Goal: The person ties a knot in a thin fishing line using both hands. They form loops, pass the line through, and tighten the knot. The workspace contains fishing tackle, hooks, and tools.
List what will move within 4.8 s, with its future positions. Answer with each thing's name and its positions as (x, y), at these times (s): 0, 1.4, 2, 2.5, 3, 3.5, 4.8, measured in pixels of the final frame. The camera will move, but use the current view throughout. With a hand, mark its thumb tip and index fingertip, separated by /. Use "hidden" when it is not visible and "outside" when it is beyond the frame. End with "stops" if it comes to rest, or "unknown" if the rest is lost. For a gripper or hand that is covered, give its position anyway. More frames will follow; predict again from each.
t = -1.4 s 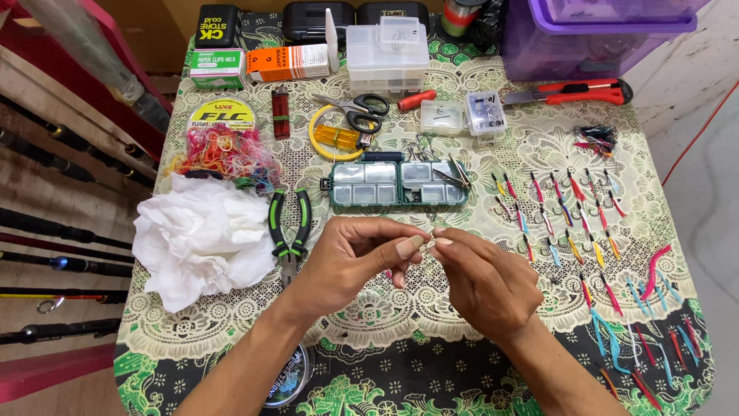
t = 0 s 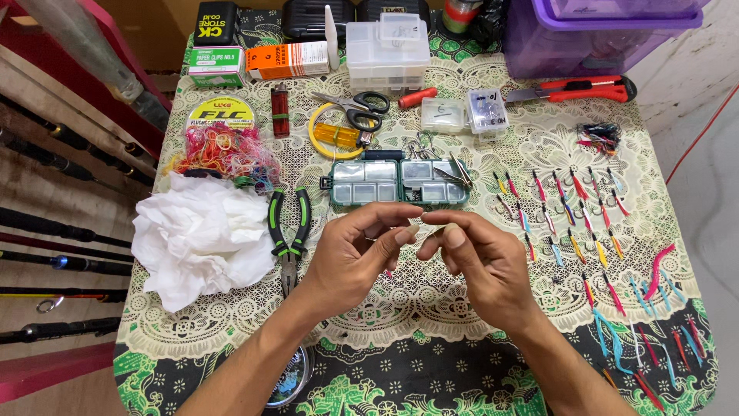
thin clear fishing line: (420, 223) (427, 228) (420, 207) (383, 196) (399, 192) (409, 221) (407, 214)
left hand: (408, 228)/(420, 210) (419, 238)/(420, 215) (376, 204)/(388, 210) (311, 165)/(325, 174) (325, 168)/(337, 182) (325, 175)/(339, 190) (311, 174)/(324, 183)
right hand: (451, 230)/(424, 217) (444, 227)/(433, 228) (471, 217)/(449, 207) (447, 213)/(439, 213) (481, 204)/(469, 206) (450, 232)/(437, 254) (457, 221)/(449, 223)

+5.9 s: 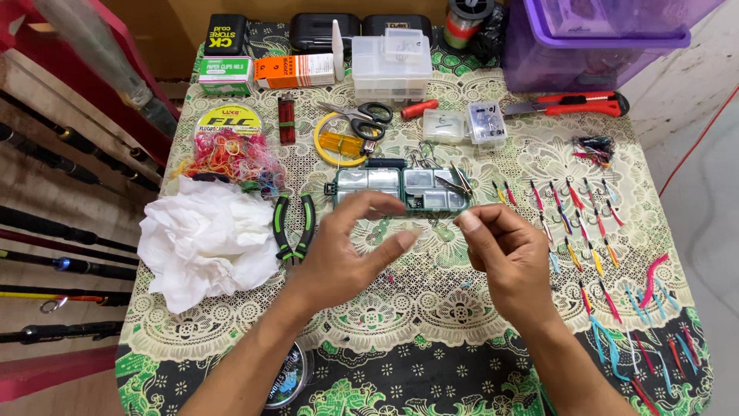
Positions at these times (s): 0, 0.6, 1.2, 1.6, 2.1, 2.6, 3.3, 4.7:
thin clear fishing line: (436, 217) (427, 219) (429, 209) (431, 207) (423, 214) (421, 228) (424, 210) (426, 218)
left hand: (412, 240)/(406, 213) (392, 213)/(401, 228) (380, 202)/(384, 211) (380, 201)/(384, 207) (392, 215)/(397, 220) (413, 229)/(424, 231) (388, 206)/(399, 202) (391, 210)/(402, 220)
right hand: (467, 218)/(457, 221) (459, 221)/(452, 231) (479, 216)/(470, 219) (486, 211)/(473, 213) (448, 227)/(447, 221) (428, 236)/(424, 229) (456, 224)/(450, 220) (452, 230)/(450, 226)

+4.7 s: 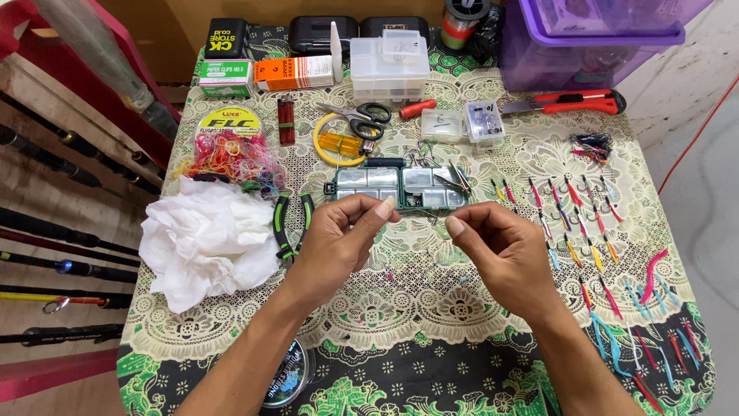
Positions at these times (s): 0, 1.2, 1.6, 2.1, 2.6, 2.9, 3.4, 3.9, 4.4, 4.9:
thin clear fishing line: (423, 214) (422, 233) stops
left hand: (388, 205)/(399, 216) (407, 239)/(419, 234) (409, 239)/(421, 236) (405, 244)/(417, 239) (399, 234)/(411, 230) (400, 233)/(411, 232) (398, 229)/(408, 227) (405, 236)/(413, 234) stops
right hand: (450, 225)/(448, 222) (431, 235)/(424, 241) (440, 232)/(432, 242) (438, 233)/(427, 241) (450, 228)/(439, 238) (449, 228)/(440, 238) (454, 226)/(443, 236) (442, 230)/(435, 244) (446, 228)/(439, 245) (445, 227)/(441, 247)

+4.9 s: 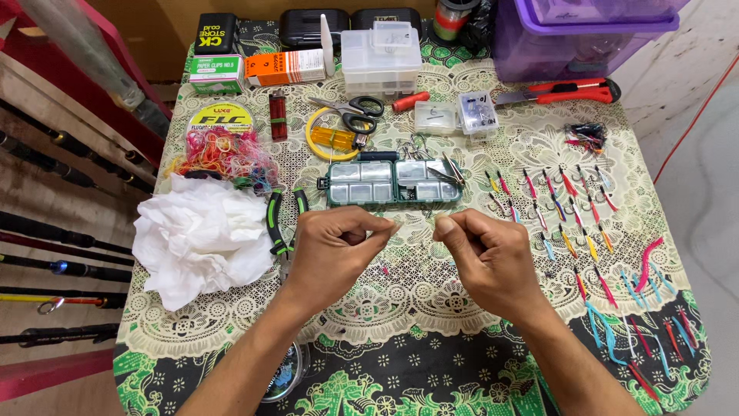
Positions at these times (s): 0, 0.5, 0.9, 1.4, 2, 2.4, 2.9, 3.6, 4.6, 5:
left hand: (393, 231)/(401, 229) (400, 237)/(407, 234) (388, 231)/(390, 234) (378, 221)/(378, 250) (381, 233)/(388, 228) (376, 226)/(381, 218) (378, 230)/(383, 222) (379, 229)/(379, 218) (379, 232)/(376, 219) (390, 242)/(389, 229)
right hand: (438, 220)/(435, 240) (431, 225)/(427, 247) (445, 219)/(422, 224) (438, 225)/(432, 221) (452, 220)/(449, 222) (458, 218)/(453, 222) (445, 216)/(441, 223) (448, 215)/(440, 226) (448, 216)/(441, 229) (440, 224)/(435, 244)

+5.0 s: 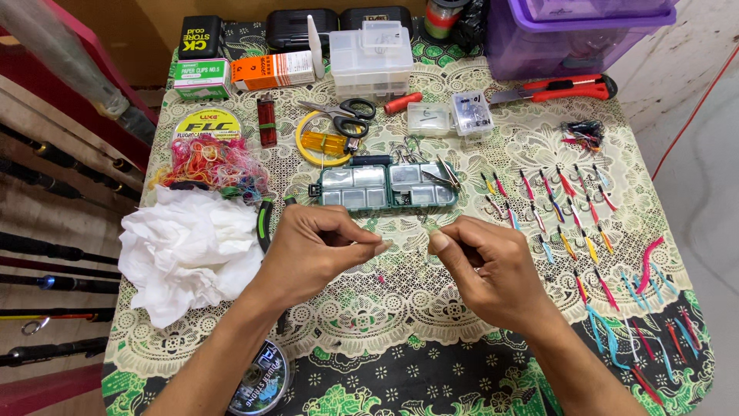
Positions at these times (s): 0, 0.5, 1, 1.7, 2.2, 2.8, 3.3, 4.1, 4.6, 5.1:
thin clear fishing line: (410, 238) (405, 233) (399, 228) (403, 245) (403, 234) (399, 233) (399, 236) (398, 245) (395, 249) (397, 252)
left hand: (383, 253)/(381, 240) (378, 254)/(375, 233) (356, 224)/(365, 239) (375, 251)/(381, 244) (375, 240)/(377, 243) (367, 233)/(374, 242) (366, 237)/(373, 241) (376, 254)/(381, 247) (381, 254)/(383, 248) (382, 253)/(384, 247)
right hand: (435, 233)/(429, 254) (434, 227)/(416, 231) (442, 226)/(433, 226) (429, 237)/(425, 249) (428, 233)/(423, 238) (428, 234)/(421, 239) (428, 239)/(425, 240) (418, 245)/(411, 250) (411, 252)/(403, 241) (410, 261)/(399, 259)

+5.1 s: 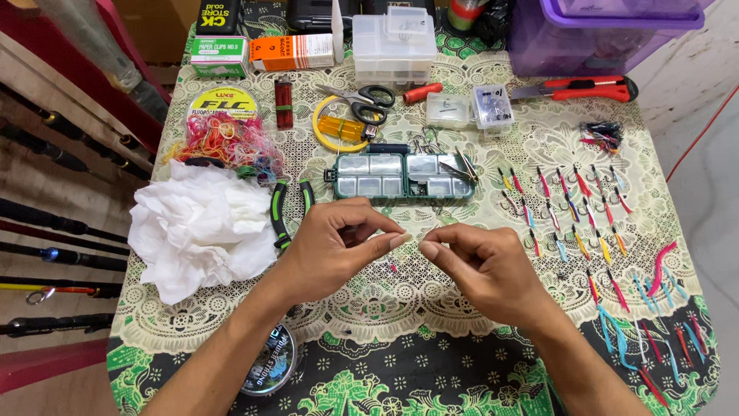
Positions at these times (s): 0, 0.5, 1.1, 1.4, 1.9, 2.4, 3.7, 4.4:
thin clear fishing line: (416, 240) (413, 236) (415, 227) (416, 223) (418, 215) (420, 220) (418, 246) (415, 240)
left hand: (403, 240)/(405, 234) (386, 209)/(401, 246) (380, 210)/(387, 233) (375, 210)/(382, 226) (367, 209)/(376, 220) (378, 226)/(382, 221) (394, 256)/(395, 245) (392, 252)/(394, 239)
right hand: (427, 251)/(416, 248) (432, 243)/(426, 244) (449, 243)/(437, 228) (452, 231)/(445, 223) (463, 221)/(458, 218) (459, 221)/(454, 223) (441, 237)/(439, 256) (437, 234)/(428, 240)

